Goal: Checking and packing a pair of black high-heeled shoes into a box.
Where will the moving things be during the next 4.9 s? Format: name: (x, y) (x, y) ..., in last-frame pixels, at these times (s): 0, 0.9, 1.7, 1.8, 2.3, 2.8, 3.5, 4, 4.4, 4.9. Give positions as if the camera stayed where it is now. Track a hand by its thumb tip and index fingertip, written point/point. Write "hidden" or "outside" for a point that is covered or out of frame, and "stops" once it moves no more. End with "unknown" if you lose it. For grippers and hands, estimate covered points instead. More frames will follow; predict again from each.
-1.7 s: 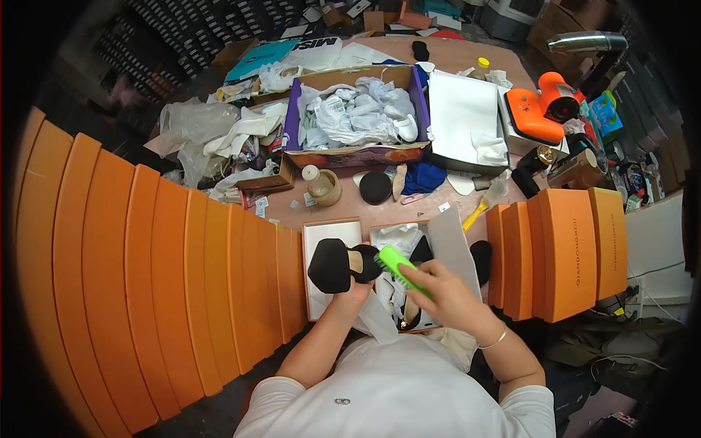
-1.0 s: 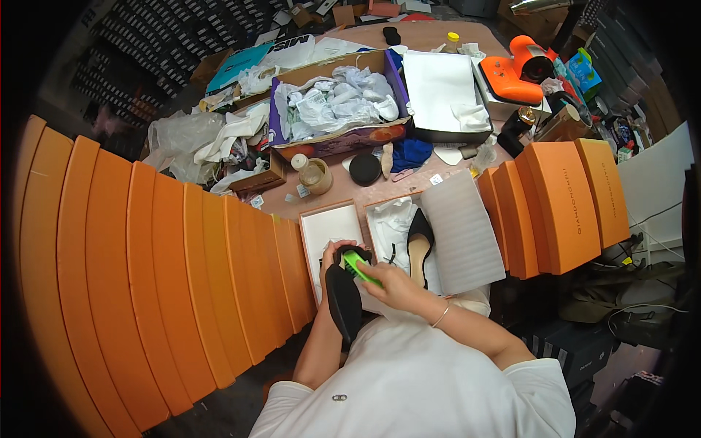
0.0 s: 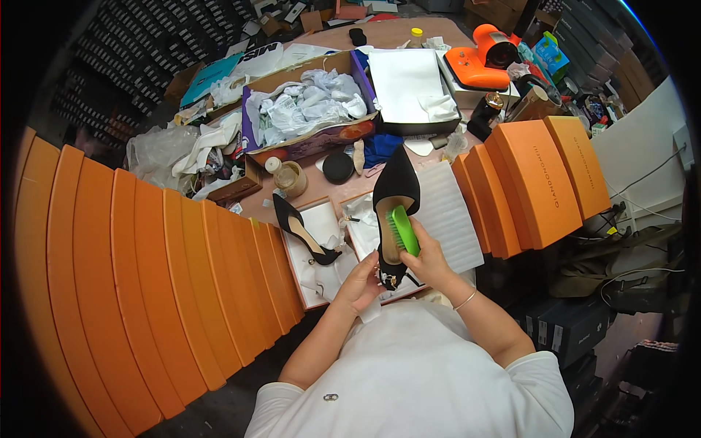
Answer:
black high-heeled shoe: (394, 214) (394, 208) (333, 280) (334, 258) (341, 226) (399, 208) (398, 245) (375, 234) (353, 244) (381, 261)
green shoe brush: (403, 231) (394, 227) (365, 264) (396, 209) (419, 222) (421, 163) stops
black polishing sponge: (455, 208) (455, 208) (455, 208) (455, 208) (455, 208) (455, 208) (453, 203) (432, 92) (340, 163) (358, 184)
left hand: (372, 253)/(386, 255) (414, 275)/(415, 264) (356, 254)/(374, 251) (341, 248)/(359, 246) (317, 235)/(333, 230) (358, 258)/(357, 243) (404, 255)/(418, 265) (392, 247)/(404, 246) (373, 256)/(382, 258) (406, 286)/(404, 285)
right hand: (403, 248)/(408, 217) (400, 239)/(409, 206) (381, 270)/(367, 235) (393, 257)/(391, 215) (420, 247)/(415, 219) (396, 240)/(384, 230) (446, 217)/(453, 207) (430, 112)/(432, 86) (346, 175)/(339, 164) (378, 248)/(386, 244)

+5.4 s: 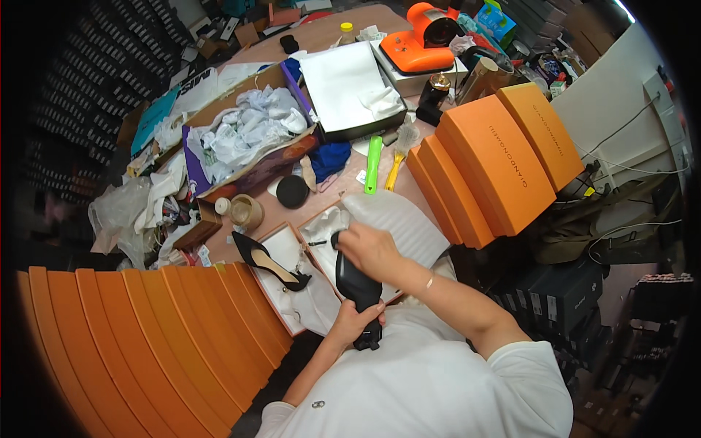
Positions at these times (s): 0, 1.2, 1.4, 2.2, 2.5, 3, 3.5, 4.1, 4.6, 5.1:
black high-heeled shoe: (266, 263) (266, 263) (266, 263) (266, 263) (266, 264) (243, 280) (335, 281) (339, 283) (342, 285) (327, 277)
black high-heeled shoe: (359, 289) (326, 300) (320, 300) (295, 278) (295, 251) stops
black polishing sponge: (338, 240) (363, 340) (365, 329) (372, 288) (363, 232) (289, 185) (313, 237) (329, 241) (315, 235) (323, 312)
white shoe dust bag: (318, 307) (318, 307) (318, 307) (318, 307) (318, 307) (297, 318) (280, 335) stops
left hand: (384, 310)/(382, 305) (311, 295)/(362, 291) (311, 293)/(352, 285) (314, 261)/(344, 263) (268, 267)/(259, 268) (253, 278)/(261, 270) (357, 274)/(365, 291) (355, 272)/(365, 298) (354, 270)/(362, 292) (337, 263)/(356, 253)
right hand: (346, 267)/(351, 262) (373, 333)/(362, 330) (354, 312)/(344, 305) (389, 289)/(377, 281) (376, 234)/(368, 217) (301, 197)/(293, 192) (331, 252)/(335, 247) (352, 267)/(355, 261) (330, 258)/(331, 253) (350, 313)/(335, 311)

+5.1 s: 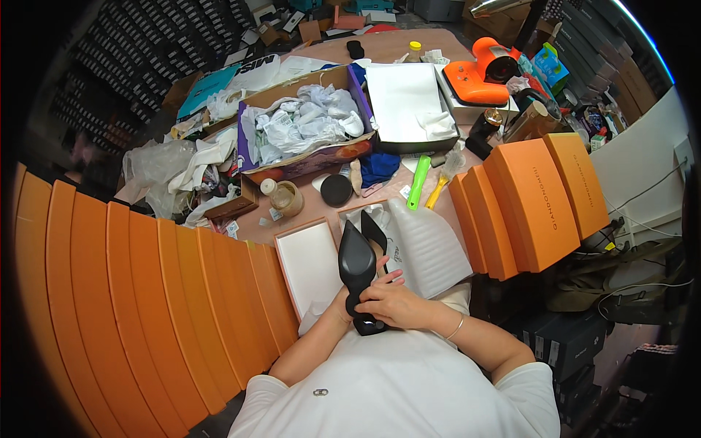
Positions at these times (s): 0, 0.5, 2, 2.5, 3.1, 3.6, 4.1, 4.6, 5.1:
black high-heeled shoe: (357, 274) (370, 273) (305, 256) (289, 236) stops
black high-heeled shoe: (375, 234) (375, 234) (375, 234) (371, 254) (381, 229) (317, 261) (312, 263) (286, 269) (286, 269)
black polishing sponge: (354, 303) hidden (420, 274) (402, 187) stops
white shoe dust bag: (312, 318) (312, 318) (312, 318) (329, 314) (348, 240) (364, 230) (364, 230) (364, 230) (348, 293)
small crumpled white paper: hidden hidden hidden hidden hidden hidden (372, 302) (386, 288) (413, 272)
left hand: (368, 264)/(387, 258) (345, 278)/(385, 279) (325, 290)/(319, 277) (320, 310)/(319, 310) (364, 247)/(367, 240) (320, 266)/(330, 260) (319, 268)/(322, 268) (340, 273)/(311, 243) (392, 305)/(392, 304)
right hand: (372, 312)/(359, 308) (384, 301)/(372, 295) (427, 274)/(425, 258) (390, 291)/(387, 272) (401, 289)/(414, 276) (378, 306)/(370, 303) (388, 304)/(374, 296) (401, 286)/(394, 282) (418, 259)/(411, 263)

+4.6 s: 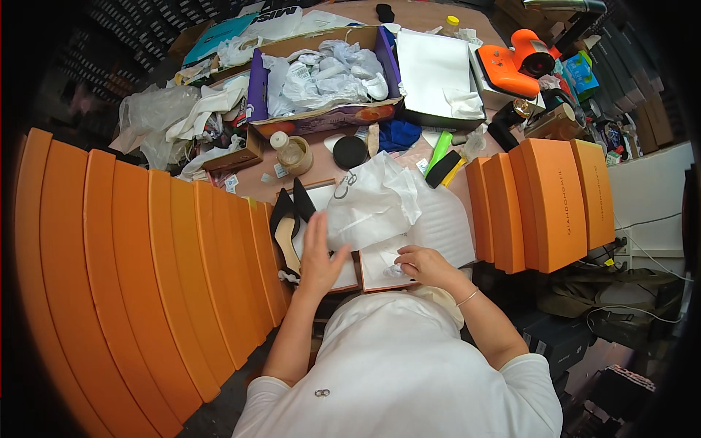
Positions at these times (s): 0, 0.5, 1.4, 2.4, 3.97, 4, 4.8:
white foam wrapping sheet: (444, 224) (444, 224) (444, 224) (444, 224) (389, 229) (389, 229) (409, 240)
white shoe dust bag: (372, 203) (346, 265) (356, 249) (450, 220) (473, 213) (473, 213) (455, 224)
white shoe dust bag: (383, 256) (383, 256) (385, 237) (457, 187) (452, 152) stops
small crumpled white paper: (396, 268) (429, 255) hidden (405, 253) (405, 253) (405, 253) hidden
left hand: (346, 245)/(319, 209) (391, 283)/(390, 281) (381, 272)/(386, 266) (379, 274)/(381, 266) (356, 276)/(353, 271) (355, 274)/(352, 270) (295, 212)/(297, 225)
right hand: (406, 265)/(399, 260) (428, 240)/(420, 243) (390, 257)/(386, 237) (464, 220)/(462, 193) (417, 206)/(419, 204) (409, 224)/(412, 218) (459, 219)/(468, 205)

